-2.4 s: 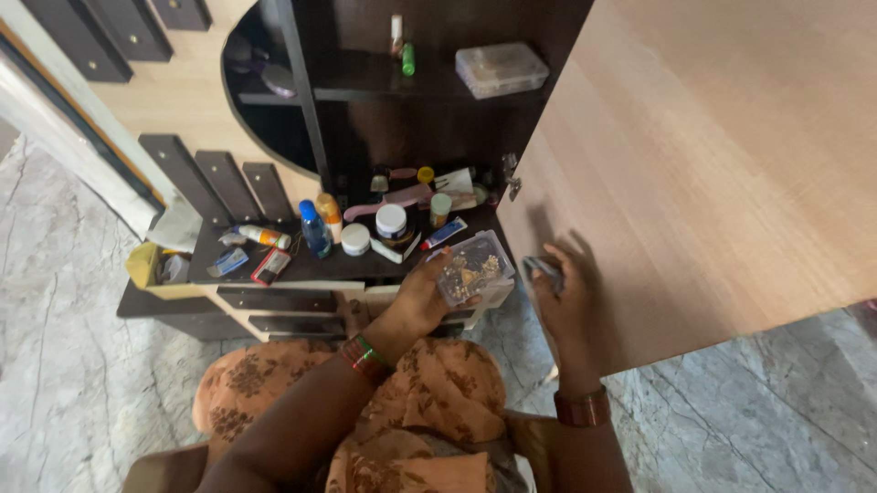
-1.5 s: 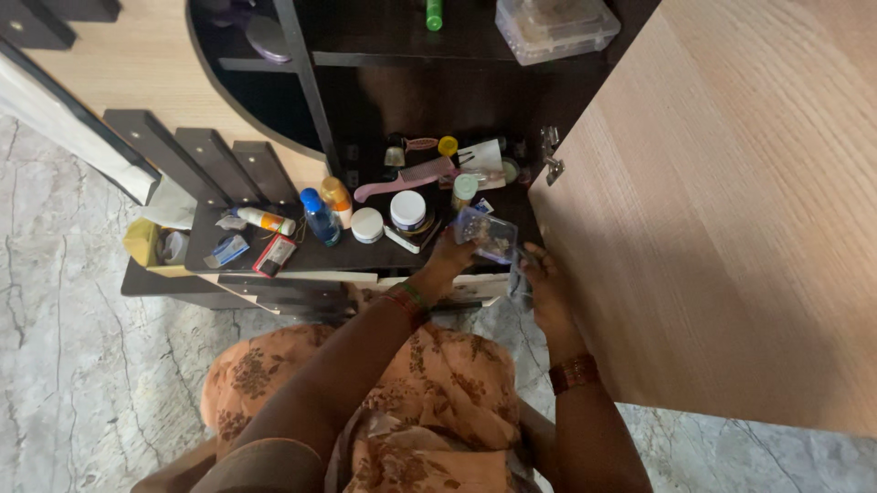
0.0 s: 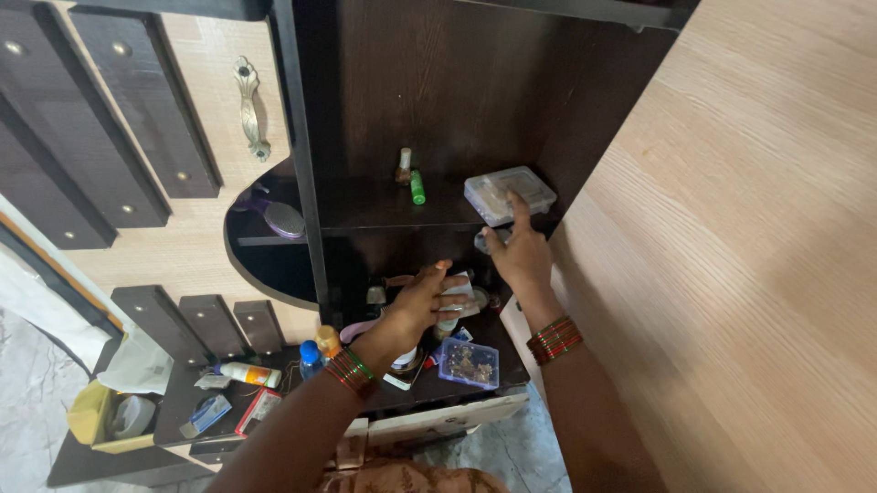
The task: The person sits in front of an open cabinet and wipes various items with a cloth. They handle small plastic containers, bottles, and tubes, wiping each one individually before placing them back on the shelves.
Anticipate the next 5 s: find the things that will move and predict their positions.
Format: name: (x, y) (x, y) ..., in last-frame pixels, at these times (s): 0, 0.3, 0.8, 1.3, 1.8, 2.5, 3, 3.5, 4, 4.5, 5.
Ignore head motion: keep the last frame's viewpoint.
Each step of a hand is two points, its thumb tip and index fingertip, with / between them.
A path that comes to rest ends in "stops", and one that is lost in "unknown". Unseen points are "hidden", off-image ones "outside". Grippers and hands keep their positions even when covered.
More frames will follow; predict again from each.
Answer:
clear rectangular lidded plastic box: (508, 193) (503, 202) (462, 318) (471, 408) (447, 402) (464, 440) (456, 396) (471, 404) (465, 408) (483, 421) (475, 408)
gray wiping cloth: (489, 240) (490, 247) (478, 389) (514, 373) (498, 383) (477, 398) (440, 431) (450, 436) (530, 423) (534, 456) (557, 422)
left hand: (439, 268)/(452, 266) (440, 271)/(456, 269) (431, 338)/(436, 319) (434, 418)/(433, 377) (370, 418)/(411, 384) (417, 426)/(442, 398) (403, 405)/(409, 374) (424, 410)/(431, 385) (425, 406)/(423, 385) (441, 410)/(445, 391) (456, 424)/(434, 385)
right hand: (484, 234)/(516, 194) (488, 238)/(507, 212) (462, 381)/(468, 356) (522, 387)/(521, 360) (414, 464)/(402, 441) (481, 406)/(473, 383) (453, 444)/(439, 432) (464, 453)/(449, 438) (541, 413)/(535, 383) (509, 449)/(520, 403) (553, 418)/(561, 383)

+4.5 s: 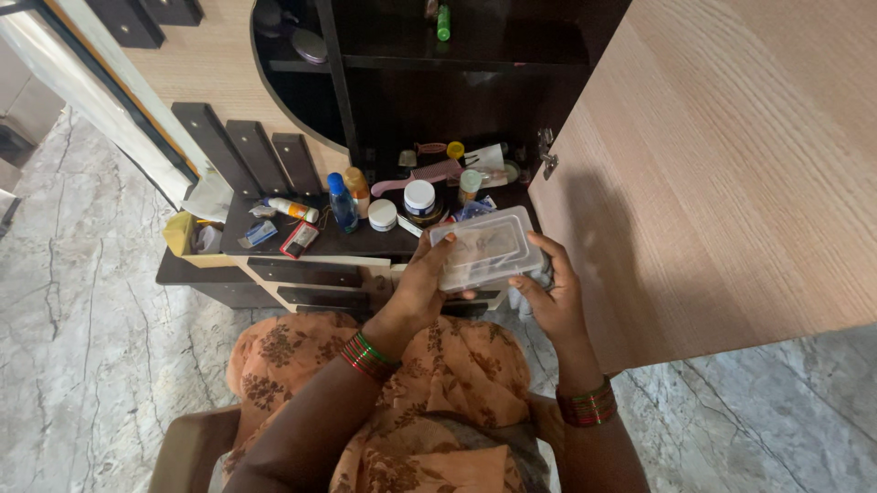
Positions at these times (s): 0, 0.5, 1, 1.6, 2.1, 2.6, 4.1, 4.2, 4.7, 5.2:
clear rectangular lidded plastic box: (486, 248) (480, 234) (509, 250) (504, 238) (508, 252) (483, 252) (479, 264) (480, 267) (457, 258) (429, 220)
gray wiping cloth: (532, 285) (562, 262) (483, 266) (495, 250) (553, 243) (507, 232) (500, 260) (499, 260) (544, 207) (526, 225)
left hand: (449, 236)/(456, 226) (460, 247)/(445, 215) (471, 256)/(477, 232) (483, 253)/(486, 229) (484, 273)/(484, 239) (469, 273)/(474, 239) (465, 281)/(474, 252) (464, 284)/(475, 253) (423, 249)/(435, 224) (383, 219)/(403, 202)
right hand: (509, 276)/(526, 238) (556, 255)/(573, 229) (488, 282)/(491, 260) (494, 282)/(492, 250) (557, 259)/(543, 246) (518, 241)/(503, 243) (490, 272)/(476, 251) (492, 274)/(477, 256) (548, 210)/(532, 185) (524, 215)/(519, 190)

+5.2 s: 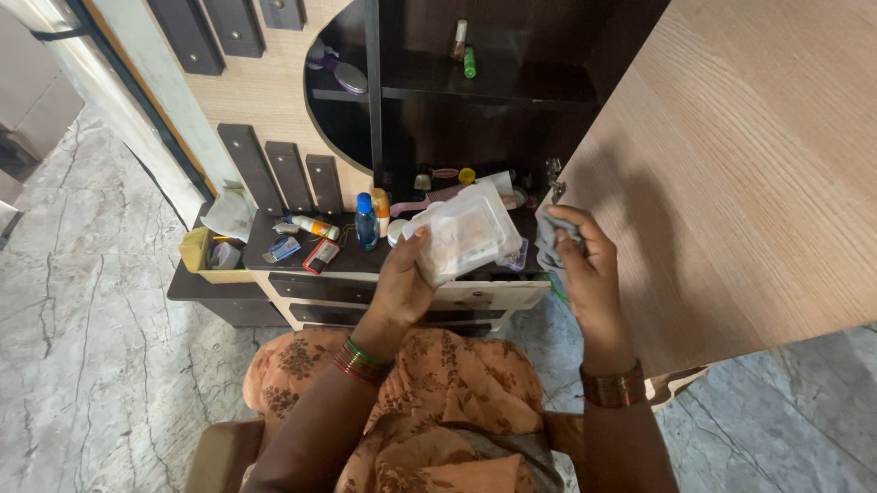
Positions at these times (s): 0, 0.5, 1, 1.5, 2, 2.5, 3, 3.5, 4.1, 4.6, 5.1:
clear rectangular lidded plastic box: (462, 233) (501, 270) (484, 261) (470, 258) (461, 250) (459, 251) (470, 253) (497, 269) (504, 294) (504, 304) (489, 272)
gray wiping cloth: (554, 240) (554, 233) (536, 253) (537, 258) (545, 265) (519, 277) (525, 283) (521, 297) (578, 255) (533, 265) (477, 313)
left hand: (421, 230)/(437, 215) (494, 284)/(496, 245) (473, 257)/(489, 246) (459, 252)/(465, 232) (445, 246)/(443, 225) (445, 246)/(445, 229) (455, 245)/(467, 232) (481, 252)/(493, 240) (485, 271)/(522, 286) (483, 274)/(513, 290) (455, 244)/(499, 257)
right hand: (552, 231)/(548, 207) (549, 233)/(550, 211) (526, 255)/(529, 235) (535, 258)/(531, 237) (543, 267)/(549, 248) (507, 283)/(506, 267) (525, 287)/(515, 273) (515, 295)/(518, 274) (577, 257)/(582, 239) (521, 278)/(517, 256) (491, 322)/(472, 306)

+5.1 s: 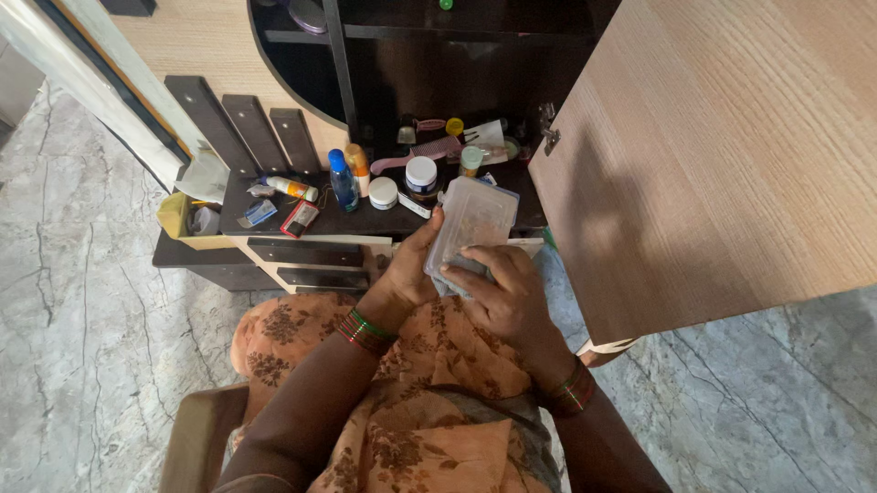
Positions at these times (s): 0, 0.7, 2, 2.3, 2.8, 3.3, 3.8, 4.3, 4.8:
clear rectangular lidded plastic box: (471, 231) (476, 264) (501, 220) (501, 202) (510, 172) (496, 186) stops
gray wiping cloth: (459, 277) (490, 205) (535, 256) (539, 251) (524, 227) (527, 220) (527, 203) (508, 128) outside
left hand: (433, 203)/(483, 215) (472, 266)/(477, 236) (482, 237)/(496, 207) (485, 223)/(509, 209) (469, 202)/(487, 163) (473, 221)/(481, 193) (497, 218)/(505, 194) (478, 149)/(489, 129) outside
right hand: (475, 285)/(452, 270) (492, 210)/(476, 192) (552, 204)/(525, 230) (539, 219)/(523, 216) (528, 202)/(531, 191) (517, 222)/(527, 209) (527, 204)/(534, 187) (513, 139)/(502, 114) outside

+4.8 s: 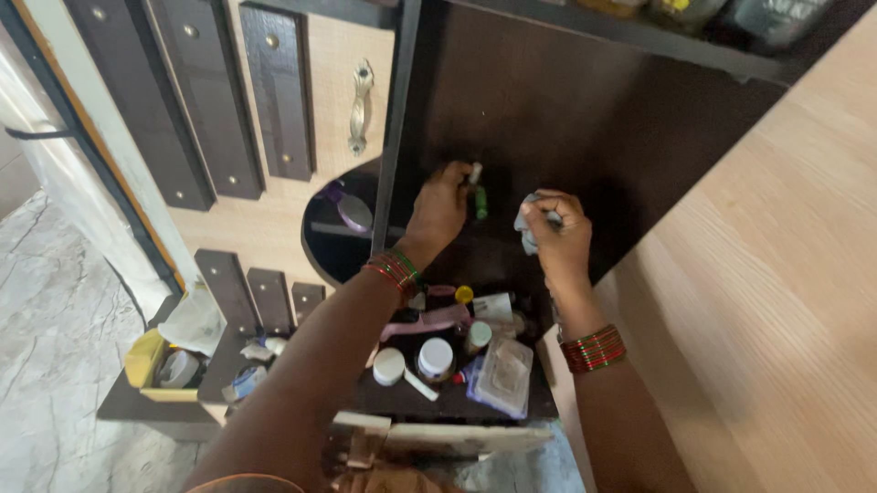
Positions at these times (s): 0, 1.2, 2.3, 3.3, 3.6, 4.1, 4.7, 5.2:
gray wiping cloth: (532, 222) (505, 211) (563, 390) (538, 487) outside outside outside outside
small green tube: (481, 203) (486, 195) (542, 360) (510, 479) (506, 471) outside (513, 483) (500, 469)
small white-capped glass bottle: (471, 179) (460, 183) (467, 356) (492, 488) (487, 475) outside outside outside
left hand: (463, 185)/(468, 166) (462, 186)/(457, 160) (476, 349)/(484, 342) outside/(521, 452) outside/(519, 448) outside/(543, 473) (500, 489)/(526, 485) (485, 472)/(506, 488)
right hand: (528, 206)/(531, 206) (490, 206)/(498, 198) (545, 382)/(548, 368) (522, 488)/(519, 473) outside/(562, 471) outside outside outside/(524, 462)

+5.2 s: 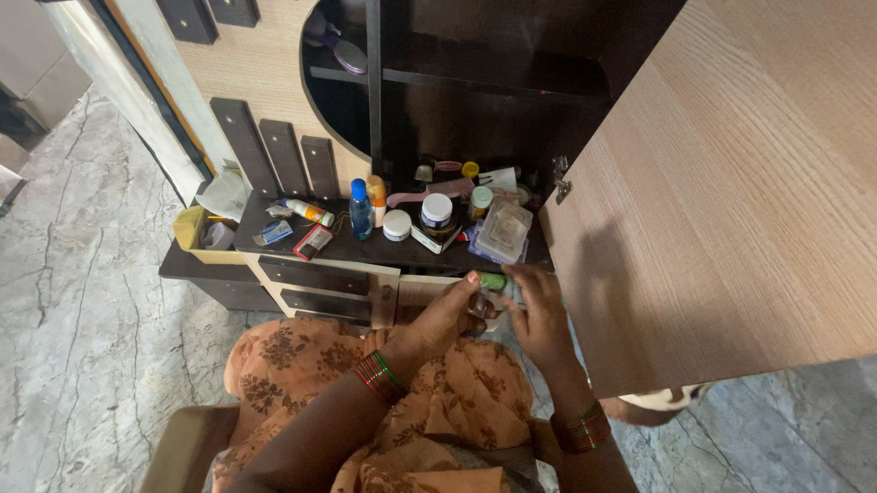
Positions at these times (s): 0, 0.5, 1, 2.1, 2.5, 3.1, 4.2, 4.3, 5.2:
gray wiping cloth: (510, 292) (509, 306) (510, 299) (512, 295) (524, 308) (527, 305) (531, 296) (529, 298) (554, 292)
small green tube: (491, 281) (494, 277) (496, 273) (482, 290) (465, 271) (474, 279) (483, 284) (483, 284) (487, 297)
small white-capped glass bottle: (481, 304) hidden hidden (498, 278) (514, 291) (513, 299) (508, 294) (509, 300) (514, 301)
left hand: (472, 271)/(494, 294) (493, 283)/(504, 311) (496, 283)/(499, 285) (474, 267)/(498, 281) (489, 273)/(493, 254) (501, 284)/(504, 285) (506, 294)/(507, 289) stops
right hand: (509, 296)/(509, 265) (493, 310)/(500, 276) (506, 304)/(515, 268) (496, 295)/(509, 271) (526, 291)/(513, 282) (551, 286)/(520, 294) (529, 288)/(530, 270) (533, 284)/(534, 265) (555, 285)/(580, 262)

